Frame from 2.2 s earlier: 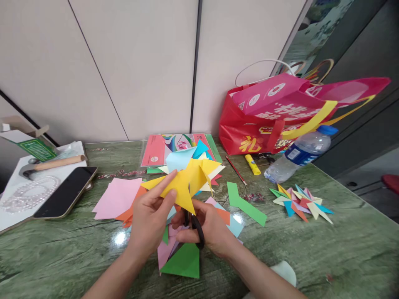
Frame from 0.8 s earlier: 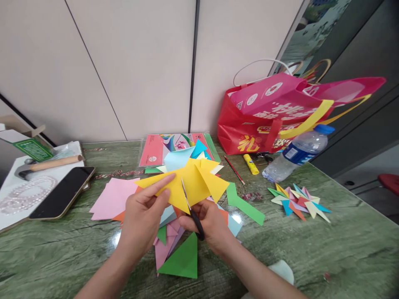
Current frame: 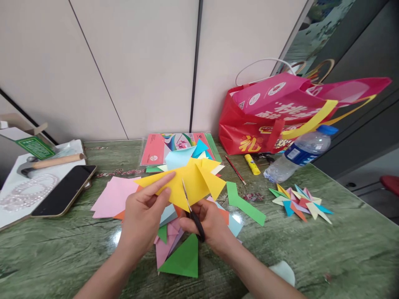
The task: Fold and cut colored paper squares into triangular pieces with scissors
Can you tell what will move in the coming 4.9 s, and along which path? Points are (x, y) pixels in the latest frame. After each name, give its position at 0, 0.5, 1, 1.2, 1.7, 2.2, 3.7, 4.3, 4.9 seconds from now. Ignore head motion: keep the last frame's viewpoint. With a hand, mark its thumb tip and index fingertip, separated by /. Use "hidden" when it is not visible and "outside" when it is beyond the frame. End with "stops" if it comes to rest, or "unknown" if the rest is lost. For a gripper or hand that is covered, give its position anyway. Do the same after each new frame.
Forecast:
large yellow paper piece: (184, 183) (184, 183) (185, 183) (185, 183) (185, 183) (185, 184) (188, 185) (189, 185) (193, 185)
left hand: (173, 189)/(173, 174) (174, 189)/(174, 174) (176, 190)/(176, 175) (177, 190)/(177, 176) (177, 191)/(178, 176) (176, 191)/(178, 177) (180, 193)/(183, 179) stops
right hand: (178, 225)/(181, 209) (177, 224)/(182, 211) (177, 228)/(183, 209) (178, 226)/(184, 209) (178, 229)/(184, 209) (177, 224)/(188, 215) (180, 223)/(183, 208) stops

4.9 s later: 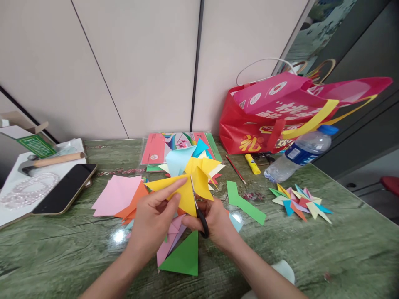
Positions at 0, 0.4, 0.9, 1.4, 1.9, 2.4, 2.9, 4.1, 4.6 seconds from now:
black-handled scissors: (198, 211) (198, 211) (197, 212) (199, 210) (200, 208) (212, 194) (204, 196) (211, 194) (212, 196)
large yellow paper piece: (193, 184) (195, 184) (196, 184) (198, 184) (199, 184) (187, 202) (180, 201) (186, 205) (194, 202)
yellow paper triangle: hidden hidden hidden hidden hidden (147, 178) (147, 181) (140, 189) (140, 189)
left hand: (180, 194)/(185, 179) (180, 194)/(185, 179) (179, 192)/(184, 178) (182, 195)/(189, 181) (182, 196)/(187, 181) (150, 186)/(157, 173) (160, 184)/(164, 179) (175, 195)/(180, 195) (183, 202)/(188, 205)
right hand: (182, 227)/(185, 207) (181, 228)/(186, 204) (184, 228)/(184, 208) (183, 224)/(186, 205) (183, 219)/(191, 210) (200, 190)/(203, 181) (192, 194)/(193, 196) (197, 191)/(203, 184) (198, 194)/(204, 183)

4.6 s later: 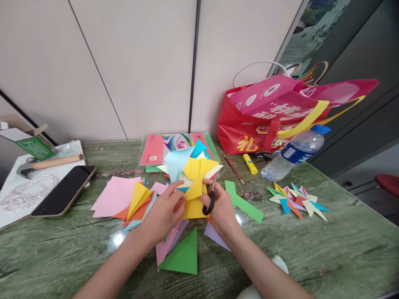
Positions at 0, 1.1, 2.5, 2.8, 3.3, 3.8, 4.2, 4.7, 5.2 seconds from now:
black-handled scissors: (211, 195) (209, 196) (191, 218) stops
large yellow paper piece: (193, 201) (188, 195) (172, 172) stops
left hand: (183, 202)/(187, 205) (186, 198)/(192, 196) (181, 190)/(169, 169) (181, 191)/(169, 169) (180, 191)/(169, 169) (179, 190)/(170, 170) (170, 181)/(123, 159) (179, 189)/(177, 194) (182, 190)/(180, 205)
right hand: (196, 194)/(203, 183) (192, 196)/(198, 183) (177, 242)/(178, 221) (177, 239)/(178, 220) (177, 238)/(179, 221) (176, 238)/(179, 222) (176, 235)/(180, 221) stops

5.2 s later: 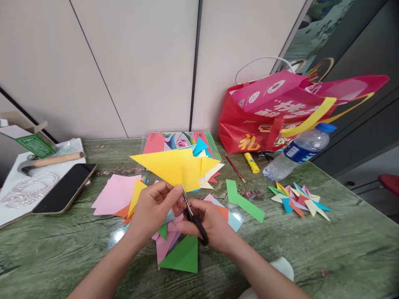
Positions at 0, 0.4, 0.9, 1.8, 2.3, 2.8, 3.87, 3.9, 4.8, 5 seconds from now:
large yellow paper piece: (172, 168) (170, 169) (170, 170) (170, 175) (171, 177) (171, 176) (174, 183) stops
left hand: (182, 188)/(180, 204) (182, 189)/(179, 204) (183, 190)/(181, 207) (181, 188)/(179, 209) (182, 191)/(178, 212) (181, 191)/(180, 211) (180, 193)/(180, 204) (180, 193)/(180, 205) (179, 193)/(178, 209) (179, 192)/(179, 209)

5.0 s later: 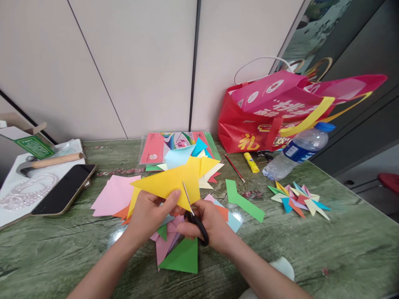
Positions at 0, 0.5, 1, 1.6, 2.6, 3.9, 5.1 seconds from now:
black-handled scissors: (193, 216) (193, 215) (198, 216) (198, 216) (198, 215) (201, 214) (194, 196)
large yellow paper piece: (173, 184) (173, 182) (176, 190) (175, 190) (176, 190) (179, 196) (121, 204)
yellow paper strip: hidden hidden hidden hidden hidden (199, 197) (181, 194)
left hand: (179, 193)/(178, 209) (173, 185)/(174, 204) (181, 194)/(179, 211) (180, 194)/(176, 207) (174, 187)/(173, 214) (182, 194)/(177, 215) (178, 187)/(181, 182)
right hand: (175, 238)/(181, 220) (174, 239)/(182, 221) (183, 235)/(182, 213) (181, 232)/(184, 207) (179, 231)/(182, 212) (177, 218)/(186, 216) (192, 201)/(188, 189)

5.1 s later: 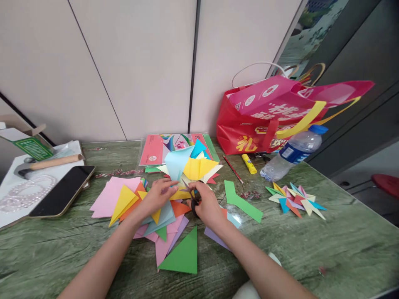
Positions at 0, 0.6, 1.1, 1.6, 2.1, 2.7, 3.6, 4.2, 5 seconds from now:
black-handled scissors: (194, 197) (211, 189) (198, 185) (193, 189) (202, 186) (200, 202) (197, 210) stops
yellow paper strip: (181, 194) (202, 188) (226, 197) stops
light blue paper sheet: (176, 164) (179, 164) (181, 166) (188, 168) (180, 164) (177, 163) (182, 170) stops
left hand: (178, 187)/(180, 183) (176, 181)/(180, 179) (181, 185)/(184, 182) (178, 180)/(180, 183) (176, 182)/(173, 180) (168, 179)/(168, 169) (171, 190)/(172, 171) (173, 194)/(175, 174) (172, 192)/(175, 173)
right hand: (192, 201)/(188, 189) (218, 190)/(210, 187) (186, 185)/(188, 178) (181, 193)/(183, 182) (189, 185)/(195, 180) (183, 210)/(186, 193) (185, 225)/(183, 208) stops

